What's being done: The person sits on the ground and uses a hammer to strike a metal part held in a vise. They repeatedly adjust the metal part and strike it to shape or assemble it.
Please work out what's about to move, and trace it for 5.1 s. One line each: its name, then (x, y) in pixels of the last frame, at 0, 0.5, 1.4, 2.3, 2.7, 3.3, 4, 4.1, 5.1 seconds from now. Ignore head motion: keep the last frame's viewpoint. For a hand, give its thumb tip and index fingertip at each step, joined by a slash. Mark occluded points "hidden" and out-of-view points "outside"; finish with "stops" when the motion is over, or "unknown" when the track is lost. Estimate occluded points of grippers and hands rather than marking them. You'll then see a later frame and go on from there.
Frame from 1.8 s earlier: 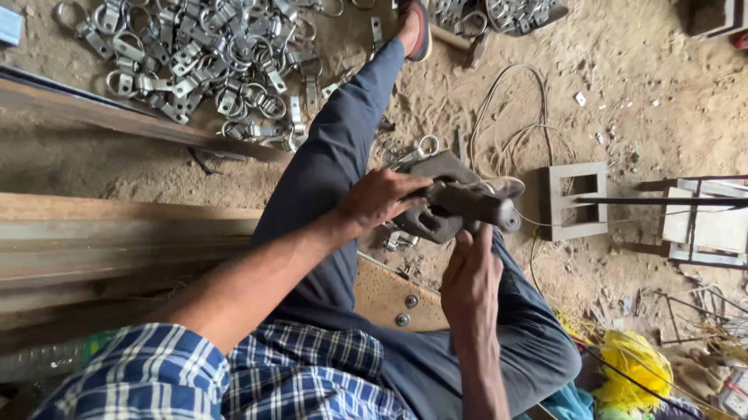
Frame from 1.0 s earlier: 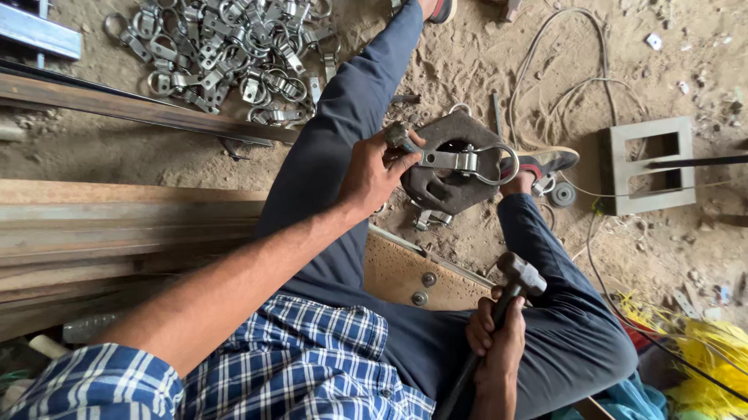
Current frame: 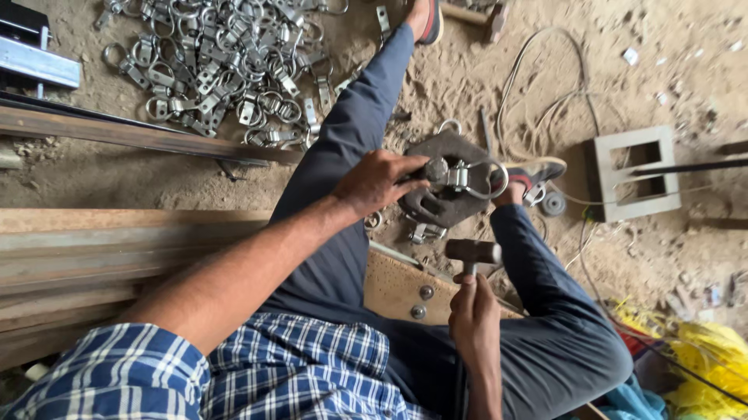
small sledge hammer with dark handle: (470, 271) (468, 201) (504, 312) (498, 297) (665, 357) (489, 296) (512, 316) (513, 318) (524, 244)
dark steel punch: (431, 171) (430, 176) (385, 163) (433, 167) (433, 178) (429, 198) (390, 161) (391, 161) (434, 170)
steel strap with ring: (460, 176) (449, 183) (454, 174) (457, 174) (455, 182) (444, 175) (453, 172) stops
left hand: (427, 185)/(428, 161) (422, 188)/(423, 164) (407, 177)/(406, 166) (426, 184)/(427, 166) (425, 196)/(428, 171) (421, 191)/(427, 177) (409, 173)/(405, 165) (412, 173)/(407, 165) (424, 185)/(426, 163)
right hand: (470, 276)/(457, 280) (469, 217)/(479, 202) (514, 307)/(490, 305) (509, 297)/(479, 291) (547, 301)/(532, 304) (497, 299)/(470, 310) (527, 313)/(496, 318) (527, 314)/(497, 319) (525, 253)/(498, 264)

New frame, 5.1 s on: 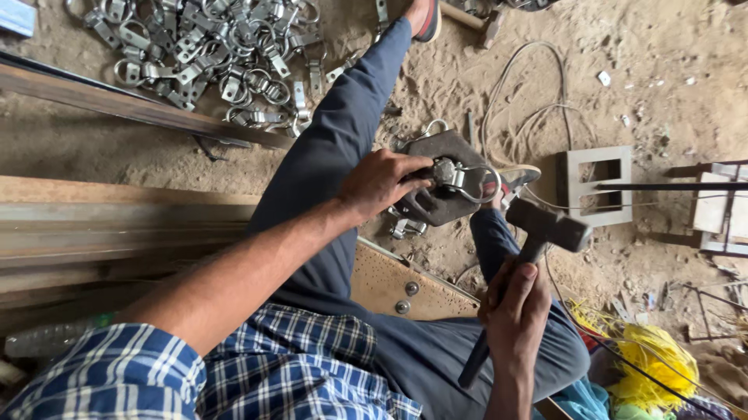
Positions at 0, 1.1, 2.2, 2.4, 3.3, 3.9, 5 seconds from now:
small sledge hammer with dark handle: (528, 257) (475, 214) (490, 321) (490, 324) (473, 216) (479, 323) (467, 318)
dark steel punch: (438, 171) (432, 176) (396, 158) (406, 158) (434, 178) (397, 142) (432, 152)
left hand: (427, 186)/(430, 164) (421, 195)/(426, 177) (416, 171)/(416, 159) (420, 174)/(416, 162) (426, 186)/(432, 164) (416, 157)/(415, 152) (427, 166)/(433, 143)
right hand: (529, 266)/(499, 274) (465, 247)/(486, 227) (501, 322)/(472, 325) (503, 325)/(473, 327) (485, 261)/(498, 250) (486, 331)/(458, 334) (477, 322)/(448, 330)

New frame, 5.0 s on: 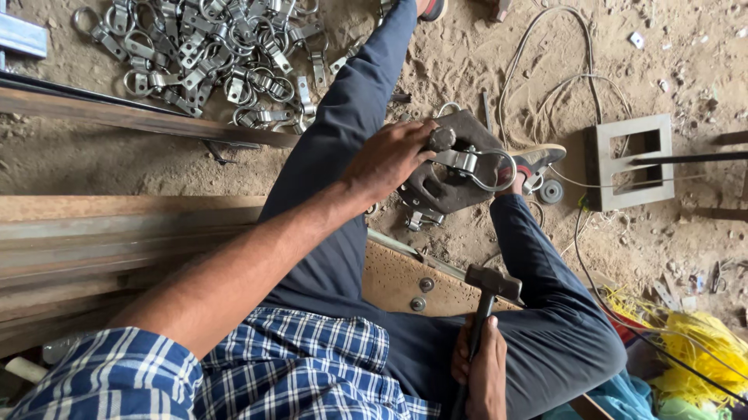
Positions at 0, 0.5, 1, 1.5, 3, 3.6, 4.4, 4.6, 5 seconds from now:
small sledge hammer with dark handle: (484, 313) (483, 307) (484, 305) (483, 304) (510, 322) (505, 321) (496, 262) (701, 356) (458, 244)
dark steel punch: (438, 140) (441, 139) (445, 138) (454, 142) (393, 137) (406, 139) (439, 151) (432, 152) (420, 164)
left hand: (434, 155)/(439, 130) (430, 156)/(448, 119) (437, 157)/(440, 126) (443, 155)/(447, 135) (416, 154)/(415, 142) (426, 154)/(424, 143) (432, 167)/(430, 142) (428, 165)/(425, 146) (424, 173)/(433, 153)
right hand: (495, 316)/(464, 325) (493, 311)/(464, 321) (494, 309)/(464, 319) (491, 308)/(464, 319) (522, 324)/(490, 328) (517, 324)/(486, 329) (504, 283)/(483, 290) (626, 323)/(601, 294) (469, 271)/(457, 284)

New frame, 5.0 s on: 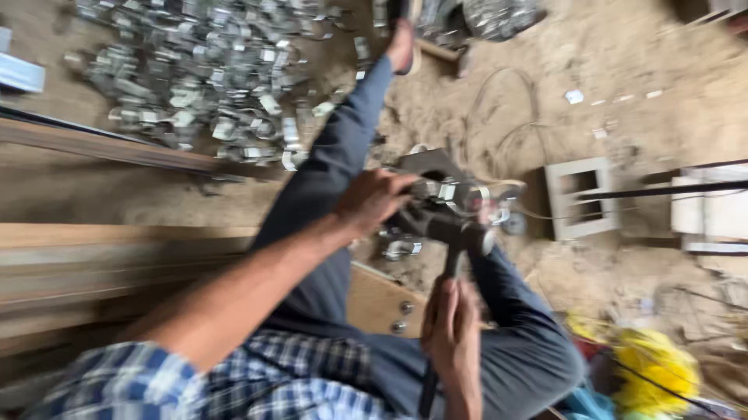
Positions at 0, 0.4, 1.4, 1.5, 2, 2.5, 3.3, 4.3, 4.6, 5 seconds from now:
small sledge hammer with dark handle: (453, 259) (487, 322) (486, 249) (488, 249) (499, 306) (502, 311) (499, 302) (500, 297) (505, 299) (518, 275)
dark steel punch: (417, 189) (376, 140) (400, 134) (399, 133) (360, 132) (495, 151) (466, 158) (483, 196) stops
steel strap with ring: (446, 192) (446, 181) (435, 191) (435, 191) (430, 171) (423, 167) (456, 190) (428, 179) stops
left hand: (421, 197)/(429, 180) (396, 156)/(394, 156) (407, 143)/(397, 155) (405, 145)/(396, 153) (393, 140)/(383, 147) (502, 193)/(487, 163) (473, 180)/(464, 175) (488, 208)/(487, 188) stops
right hand: (464, 283)/(453, 297) (496, 317)/(478, 322) (461, 259)/(473, 245) (463, 261)/(475, 248) (476, 308)/(490, 296) (477, 312)/(492, 301) (475, 300)/(489, 292) (482, 288)/(485, 289) (526, 293)/(495, 292) (523, 281)/(500, 287)

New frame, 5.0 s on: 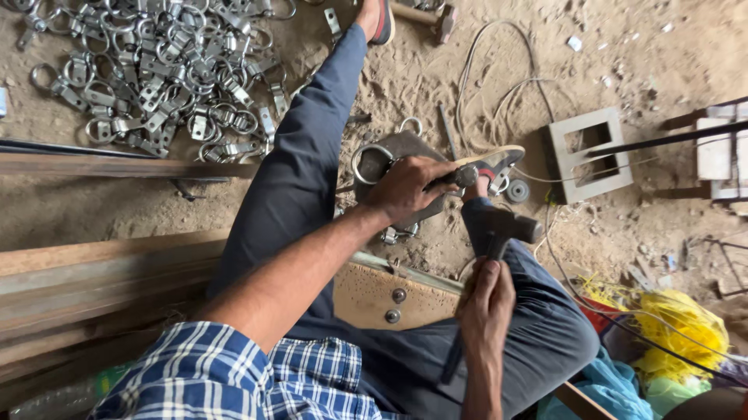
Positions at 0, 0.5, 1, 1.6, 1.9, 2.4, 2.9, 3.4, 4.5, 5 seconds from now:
small sledge hammer with dark handle: (493, 257) (512, 222) (468, 286) (472, 263) (468, 267) stops
dark steel punch: (458, 177) (454, 181) (402, 170) (331, 215) (334, 212) (331, 215) (332, 218) (332, 215) (416, 173) (411, 170)
steel strap with ring: (395, 167) (392, 172) (412, 177) stops
left hand: (457, 189)/(459, 168) (454, 193)/(459, 169) (398, 191)/(404, 173) (328, 226)/(324, 204) (325, 224)/(325, 198) (322, 228)/(323, 204) (321, 231)/(326, 205) (320, 230)/(325, 202) (426, 197)/(423, 190) (439, 187)/(435, 175)
right hand: (498, 263)/(478, 271) (521, 272)/(536, 265) (472, 275)/(463, 288) (476, 244)/(478, 258) (468, 245)/(472, 257) (465, 247)/(469, 258) (466, 251)/(468, 252) (467, 250)/(470, 253) (465, 251)/(466, 249) (462, 251)/(464, 248)

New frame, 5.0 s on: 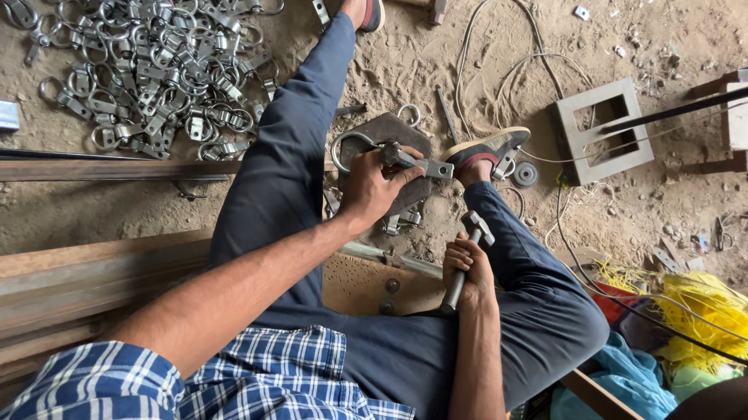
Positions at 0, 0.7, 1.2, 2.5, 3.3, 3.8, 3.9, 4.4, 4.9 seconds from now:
small sledge hammer with dark handle: (466, 254) (474, 248) (460, 206) (509, 303) (494, 290) (463, 261) (464, 252) (461, 244) (485, 286)
dark steel punch: (395, 156) (434, 168) (431, 170) (401, 156) (428, 162) (438, 169) (436, 174) (431, 186) (397, 132)
steel strap with ring: (395, 162) (383, 153) (377, 157) (395, 161) (384, 153) (383, 155) (383, 159) (376, 173) (392, 154)
left hand: (423, 171)/(420, 160) (436, 184)/(438, 158) (436, 186)/(437, 160) (424, 167)/(422, 156) (436, 176)/(432, 149) (439, 185)/(437, 165) (438, 188)/(436, 168) (439, 193)/(444, 165) (422, 149)/(415, 146)
right hand: (460, 238)/(463, 235) (488, 237)/(462, 237) (457, 231)/(452, 236) (524, 303)/(499, 301) (507, 288)/(480, 291) (464, 268)/(448, 284) (464, 264)/(452, 274) (464, 263)/(474, 260) (499, 281)/(476, 284)

